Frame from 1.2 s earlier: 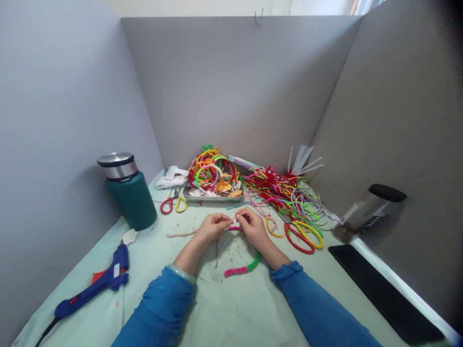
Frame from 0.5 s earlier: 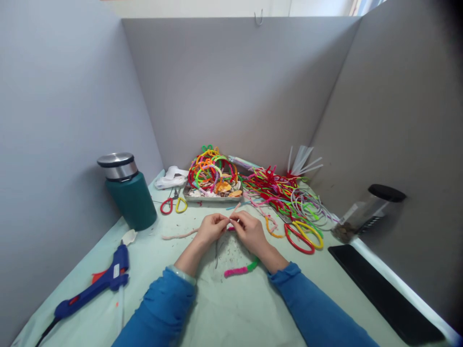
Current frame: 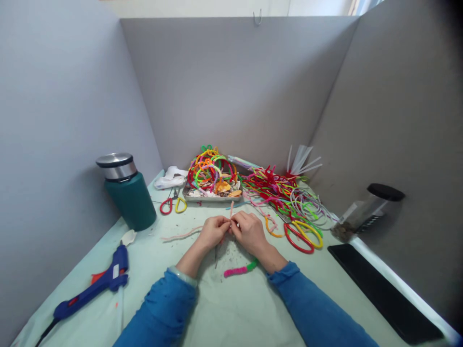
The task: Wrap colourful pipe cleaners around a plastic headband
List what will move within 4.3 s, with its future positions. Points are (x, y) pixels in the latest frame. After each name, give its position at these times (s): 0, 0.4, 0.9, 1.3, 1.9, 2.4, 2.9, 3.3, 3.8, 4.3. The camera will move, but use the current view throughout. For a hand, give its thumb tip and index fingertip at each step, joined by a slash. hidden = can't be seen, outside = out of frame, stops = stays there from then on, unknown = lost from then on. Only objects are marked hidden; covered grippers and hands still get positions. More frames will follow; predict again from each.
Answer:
pale pink pipe cleaner: (199, 229) (198, 231) (199, 232) (192, 236) (191, 237) (190, 238) (190, 238) (190, 237) (191, 236) (196, 231)
large red and yellow scissors: (292, 228) (292, 228) (292, 228) (289, 227) (301, 237) (255, 230) (254, 228) (254, 229) (254, 232) (279, 226)
left hand: (232, 223)/(232, 230) (232, 221)/(231, 227) (231, 219)/(231, 223) (226, 214)/(223, 217) (224, 214)/(223, 215) (224, 214)/(222, 216) (225, 215)/(224, 215) (226, 216)/(224, 216) (226, 214)/(223, 217) (228, 217)/(229, 222)
right hand: (234, 222)/(233, 224) (235, 220)/(234, 223) (233, 218)/(232, 221) (296, 227)/(294, 225) (304, 246)/(296, 227) (255, 234)/(250, 220) (257, 236)/(250, 221) (256, 237)/(249, 223) (256, 238)/(249, 223) (284, 227)/(282, 222)

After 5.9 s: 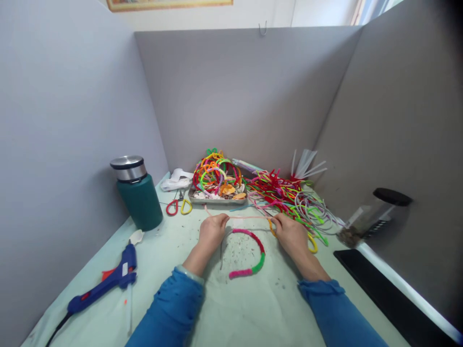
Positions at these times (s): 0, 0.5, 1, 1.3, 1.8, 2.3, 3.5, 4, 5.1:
headband wrapped in pink, green and red: (263, 254) (263, 255) (265, 256) (264, 262) (264, 264) (263, 262) (264, 264) (264, 266) (264, 271)
pale pink pipe cleaner: (245, 217) (248, 225) (238, 215) (229, 218) (229, 219) (231, 221) (256, 196) (251, 195) (252, 203)
left hand: (227, 219)/(229, 221) (233, 227)/(230, 229) (236, 228)/(238, 230) (240, 228)/(242, 231) (241, 229)/(242, 232) (241, 229)/(241, 235) (243, 230)/(240, 238) (245, 234)/(242, 238) (245, 238)/(242, 240)
right hand: (274, 219)/(274, 222) (270, 219)/(268, 221) (257, 221)/(256, 225) (248, 225)/(247, 230) (248, 226)/(247, 230) (253, 221)/(250, 223) (245, 225)/(246, 227) (244, 227)/(245, 229) (245, 228)/(246, 231)

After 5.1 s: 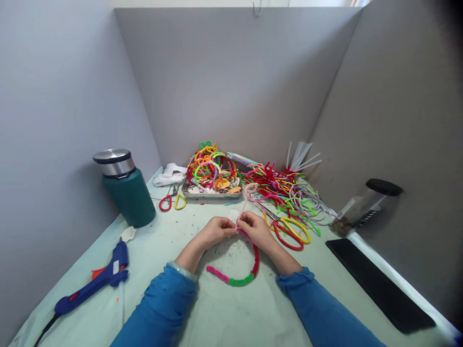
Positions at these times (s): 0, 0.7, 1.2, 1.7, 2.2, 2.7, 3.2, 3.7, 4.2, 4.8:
headband wrapped in pink, green and red: (257, 263) (258, 263) (259, 256) (260, 257) (252, 239) (240, 256) (235, 256) (239, 257) (242, 258) (250, 257)
pale pink pipe cleaner: (246, 197) (250, 199) (249, 201) (246, 200) (232, 200) (232, 203) (244, 205) stops
left hand: (239, 232)/(236, 233) (240, 230)/(239, 231) (240, 224)/(241, 224) (239, 223)/(240, 223) (229, 215)/(227, 216) (231, 215)/(229, 215) (230, 213)/(224, 213) (228, 214)/(225, 213) (229, 219)/(229, 214) (234, 223)/(232, 217)
right hand: (239, 222)/(240, 225) (242, 223)/(243, 225) (241, 225)/(242, 226) (240, 217)/(242, 227) (254, 210)/(252, 213) (231, 227)/(234, 226) (232, 228)/(233, 232) (231, 229)/(230, 232) (233, 226)/(228, 224) (238, 217)/(235, 218)

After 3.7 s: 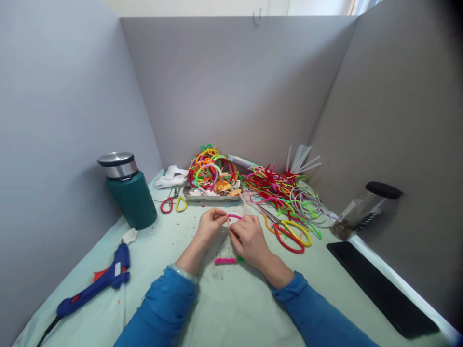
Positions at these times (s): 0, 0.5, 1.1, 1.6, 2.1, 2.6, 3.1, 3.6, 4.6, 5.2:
headband wrapped in pink, green and red: (239, 259) (243, 260) (251, 260) (254, 256) (256, 258) (257, 258) (257, 257) (248, 264) (254, 254) (255, 260)
pale pink pipe cleaner: (244, 207) (244, 208) (244, 207) (244, 207) (244, 208) (244, 208) (237, 214) (237, 211) (242, 214) (238, 218)
left hand: (229, 217)/(226, 216) (230, 221)/(230, 216) (234, 225)/(233, 219) (234, 227)/(235, 222) (236, 229)/(237, 223) (236, 227)/(237, 223) (234, 220)/(238, 221) (231, 222)/(232, 222) (233, 223)/(230, 228) (237, 226)/(236, 231)
right hand: (231, 231)/(231, 234) (234, 229)/(229, 226) (239, 220)/(236, 220) (237, 220)/(238, 224) (237, 221)/(239, 227) (240, 223)/(241, 226) (241, 217)/(240, 225) (232, 230)/(230, 231) (247, 214)/(245, 218) (245, 220)/(236, 212)

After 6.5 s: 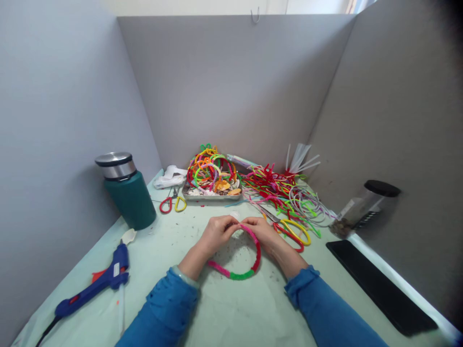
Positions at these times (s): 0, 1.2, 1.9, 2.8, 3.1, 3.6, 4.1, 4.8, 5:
headband wrapped in pink, green and red: (258, 258) (263, 263) (262, 261) (263, 263) (263, 265) (263, 265) (263, 266) (261, 263) (260, 260)
right hand: (239, 227)/(240, 229) (242, 217)/(241, 221) (251, 218)/(254, 222) (243, 220)/(243, 226) (242, 220)/(242, 226) (242, 219)/(242, 224) (240, 221)/(242, 226) (240, 220)/(244, 228) (239, 225)/(239, 231)

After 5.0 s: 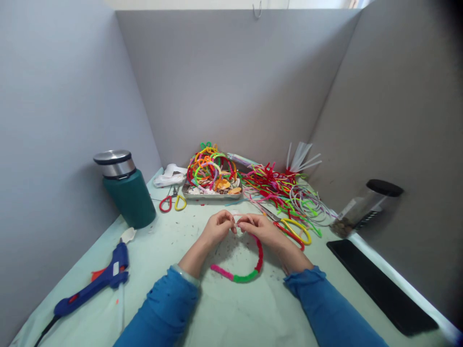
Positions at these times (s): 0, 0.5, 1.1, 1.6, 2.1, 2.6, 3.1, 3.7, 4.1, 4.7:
pale pink pipe cleaner: (237, 217) (236, 220) (237, 224) (235, 224) (237, 223) (239, 221) (239, 216) (244, 219) (246, 220) (242, 222)
left hand: (236, 223)/(233, 222) (234, 224)/(234, 225) (239, 225)/(236, 226) (237, 227)/(234, 226) (236, 227)/(234, 226) (238, 226)/(235, 228) (240, 223)/(237, 229) (243, 223)/(239, 229) (245, 226)/(241, 228) (241, 222)/(243, 222)
right hand: (240, 224)/(239, 230) (241, 223)/(240, 224) (242, 227)/(241, 228) (239, 226)/(238, 230) (241, 230)/(240, 232) (242, 229)/(243, 230) (243, 226)/(243, 229) (249, 212)/(250, 220) (250, 213)/(251, 222) (243, 225)/(247, 233)

